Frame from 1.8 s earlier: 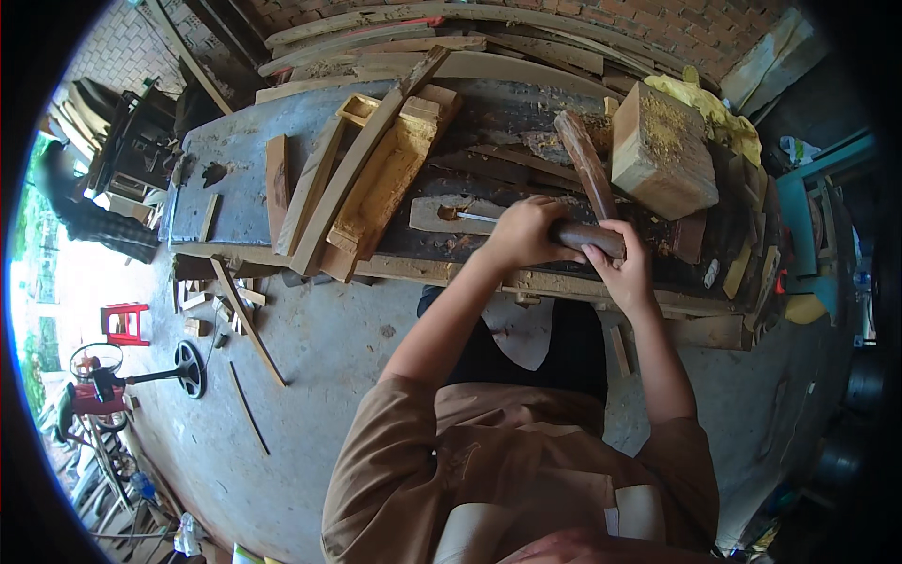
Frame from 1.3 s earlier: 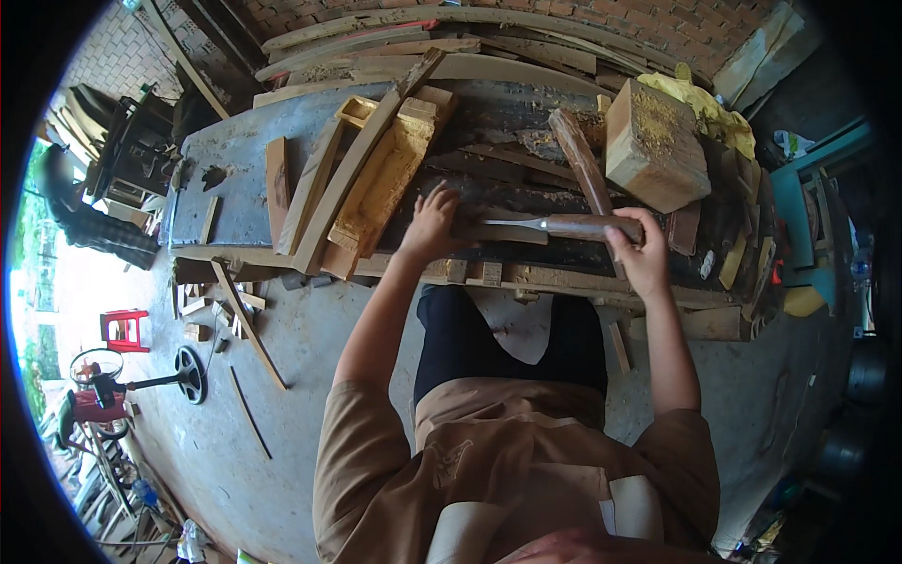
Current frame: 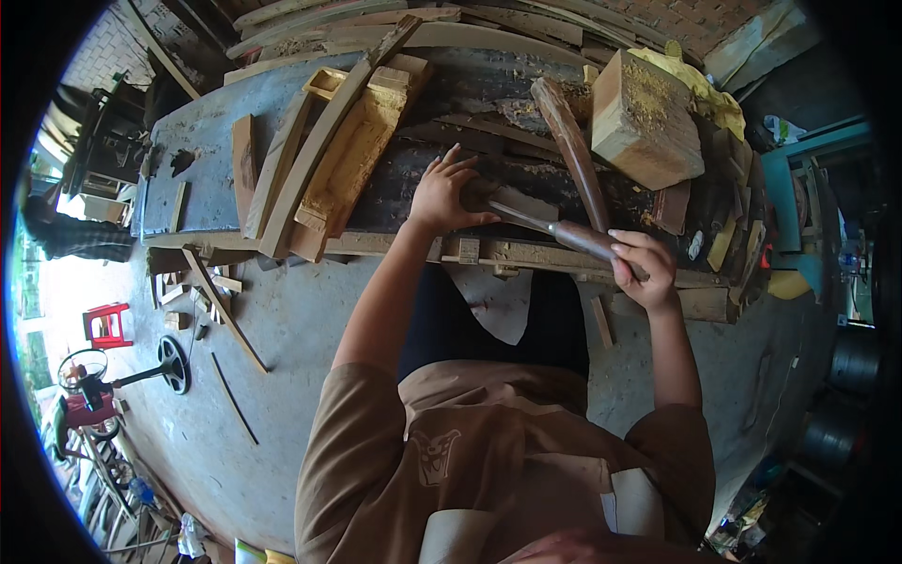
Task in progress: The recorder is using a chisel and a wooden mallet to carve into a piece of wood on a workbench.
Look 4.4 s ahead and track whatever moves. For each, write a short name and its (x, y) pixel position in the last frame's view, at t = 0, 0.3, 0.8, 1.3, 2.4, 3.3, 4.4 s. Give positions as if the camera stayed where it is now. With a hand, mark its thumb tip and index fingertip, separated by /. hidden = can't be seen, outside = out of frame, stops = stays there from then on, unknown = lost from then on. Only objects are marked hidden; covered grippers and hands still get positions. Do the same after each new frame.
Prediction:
wooden-handled chisel: (567, 234) (559, 239) (576, 203) (590, 202) (578, 188) (578, 201) (545, 127)
right hand: (616, 253)/(622, 246) (590, 278)/(597, 266) (633, 194)/(636, 195) (650, 195)/(649, 202) (636, 169)/(635, 185) (635, 193)/(637, 197) (543, 89)/(548, 87)

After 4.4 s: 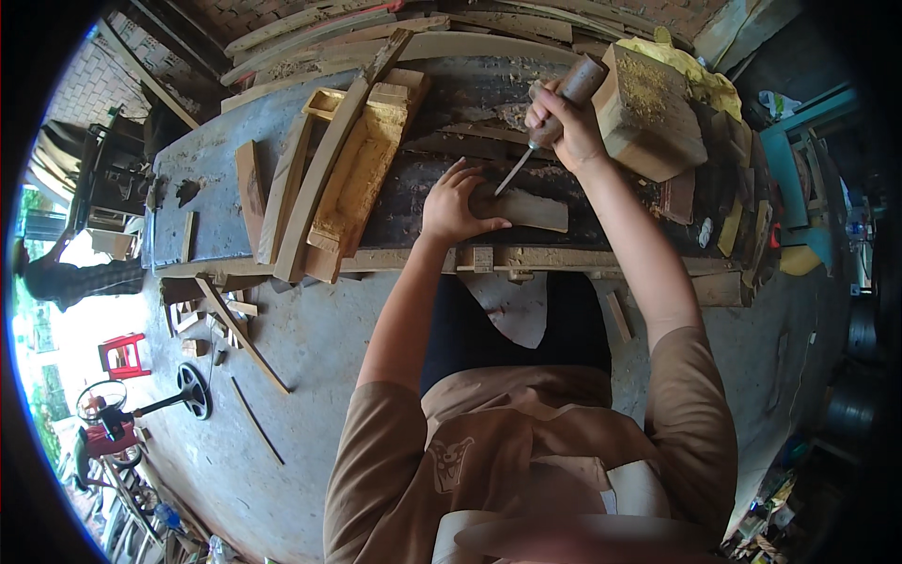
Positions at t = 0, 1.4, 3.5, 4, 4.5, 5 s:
wooden-handled chisel: (545, 131) (536, 118) (537, 124) (485, 111) (495, 112) (530, 117)
right hand: (539, 94)/(544, 91) (527, 74)/(537, 82) (524, 78)/(534, 92) (456, 76)/(469, 81) (463, 74)/(475, 75) (551, 73)/(529, 69)

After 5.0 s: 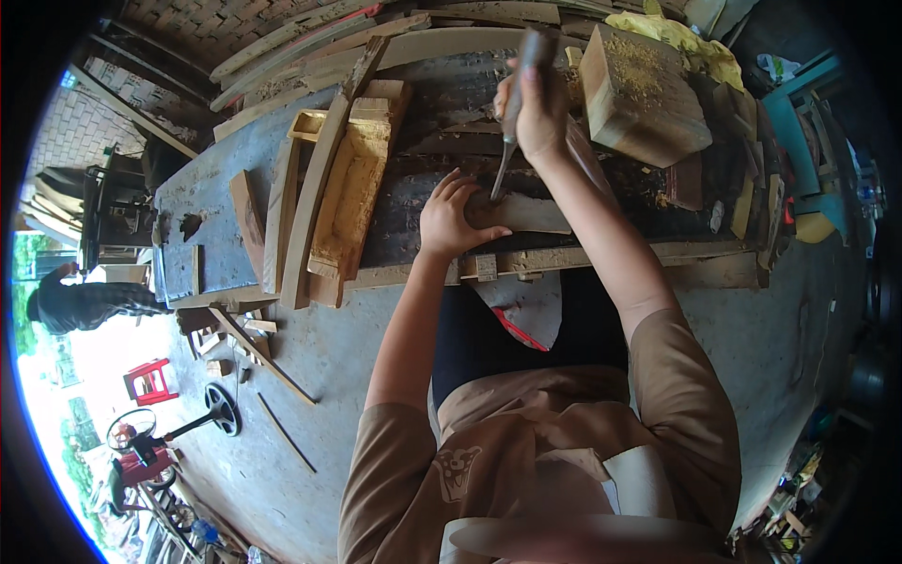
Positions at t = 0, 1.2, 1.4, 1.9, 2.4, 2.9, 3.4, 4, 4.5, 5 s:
wooden-handled chisel: (514, 118) (490, 125) (508, 118) (515, 122) (517, 127) (516, 124) (530, 127) (520, 128) stops
long wooden mallet club: (582, 152) (582, 152) (567, 132) (571, 120) (643, 76) (743, 89) (680, 73) (665, 51) (711, 85) (620, 94)
left hand: (506, 232)/(477, 187) (541, 76)/(515, 77) (556, 86)/(532, 83) (558, 93)/(538, 92) (560, 102)/(545, 93) (557, 102)/(544, 93) (572, 109)/(561, 97) (559, 108)/(551, 94) (562, 110)/(552, 98) (561, 112)/(548, 102)
right hand: (531, 68)/(508, 65) (511, 150)/(524, 137) (567, 158)/(587, 151) (582, 166)/(607, 154) (700, 170)/(705, 122) (698, 133)/(696, 111) (669, 131)/(679, 99) (684, 140)/(690, 96) (671, 139)/(672, 106) (676, 195)/(677, 150)

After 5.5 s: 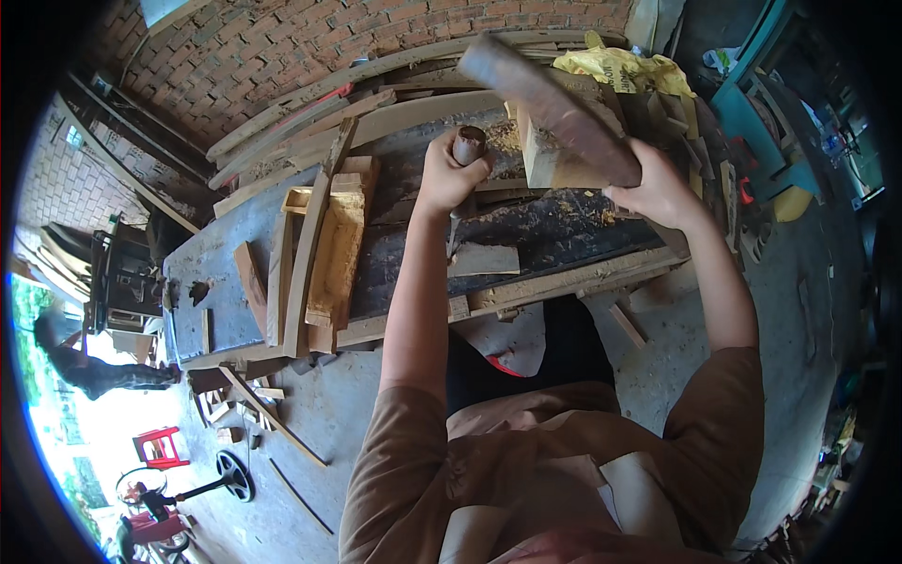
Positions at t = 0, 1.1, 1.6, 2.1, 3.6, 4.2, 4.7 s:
wooden-handled chisel: (462, 178) (459, 180) (454, 187) (453, 172) (449, 160) (434, 173) (463, 163)
long wooden mallet club: (558, 116) (481, 184) stops
left hand: (492, 161)/(483, 152) (491, 157)/(483, 146) (427, 238)/(412, 227) (418, 238)/(405, 226) (430, 239)/(427, 245) stops
right hand: (607, 190)/(612, 154) (484, 144)/(483, 122) (435, 146)/(445, 148) (444, 114)/(447, 117) (434, 99)/(436, 105) (403, 112)/(414, 127) (451, 98)/(458, 108)

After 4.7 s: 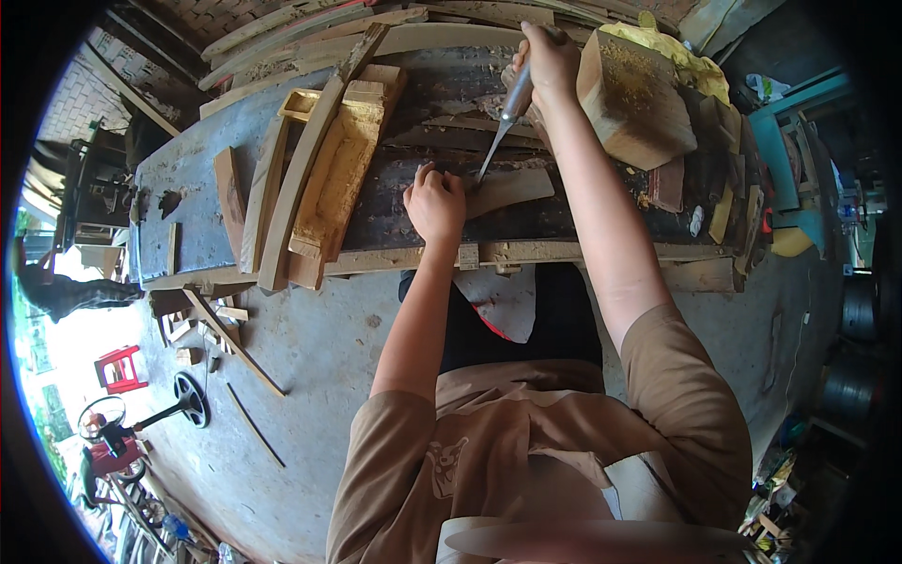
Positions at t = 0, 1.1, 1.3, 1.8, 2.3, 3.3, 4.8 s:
wooden-handled chisel: (517, 99) (542, 136) (559, 148) (601, 199) (607, 194) (579, 172) (545, 141)
flat wooden workpiece with carved hole: (489, 195) (493, 232) (488, 227) (503, 208) (499, 203) (503, 199) (584, 255)
left hand: (447, 175)/(443, 183) (466, 152)/(457, 157) (458, 127)/(453, 130) (512, 241)/(481, 196) (513, 232)/(472, 196) (513, 228)/(474, 193) (571, 142)/(550, 111)
right hand: (524, 26)/(528, 39) (553, 66)/(550, 76) (609, 84)/(588, 85) (688, 208)/(657, 170) (671, 177)/(662, 173) (578, 122)/(590, 132) (527, 113)/(553, 104)

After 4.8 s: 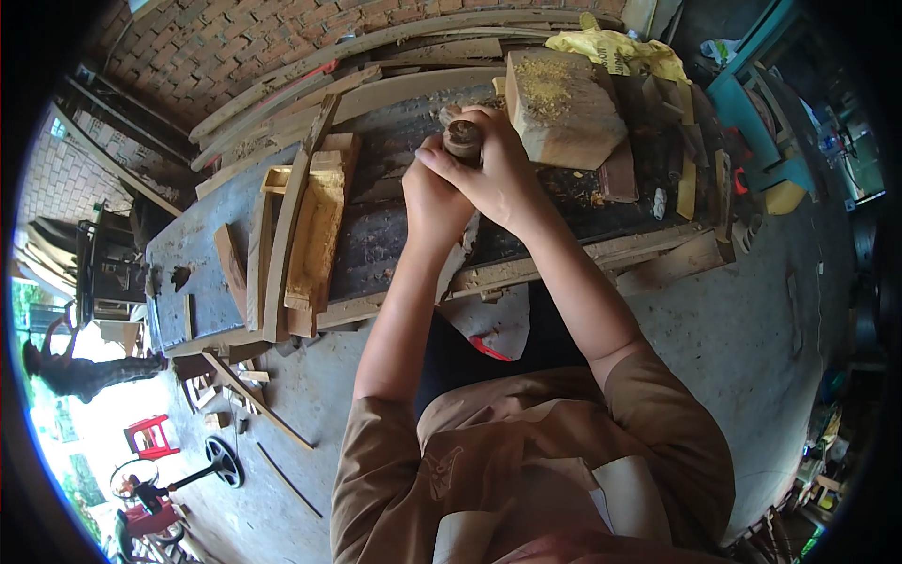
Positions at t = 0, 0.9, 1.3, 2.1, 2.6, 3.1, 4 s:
wooden-handled chisel: (459, 172) (464, 166) (475, 165) (500, 173) (507, 176) (499, 174) (496, 183)
long wooden mallet club: hidden (511, 155) (625, 120) (709, 153) (575, 174) (634, 134) (586, 90)
left hand: (486, 166)/(462, 144) (486, 148)/(468, 142) (500, 153)/(482, 144) (526, 167)/(507, 152) (528, 170)/(511, 153) (521, 173)/(505, 153) (529, 181)/(512, 155)
right hand: (431, 154)/(459, 138) (519, 186)/(542, 175) (626, 217)/(633, 185) (640, 243)/(650, 209) (626, 260)/(634, 237) (626, 187)/(636, 186) (545, 123)/(526, 79)

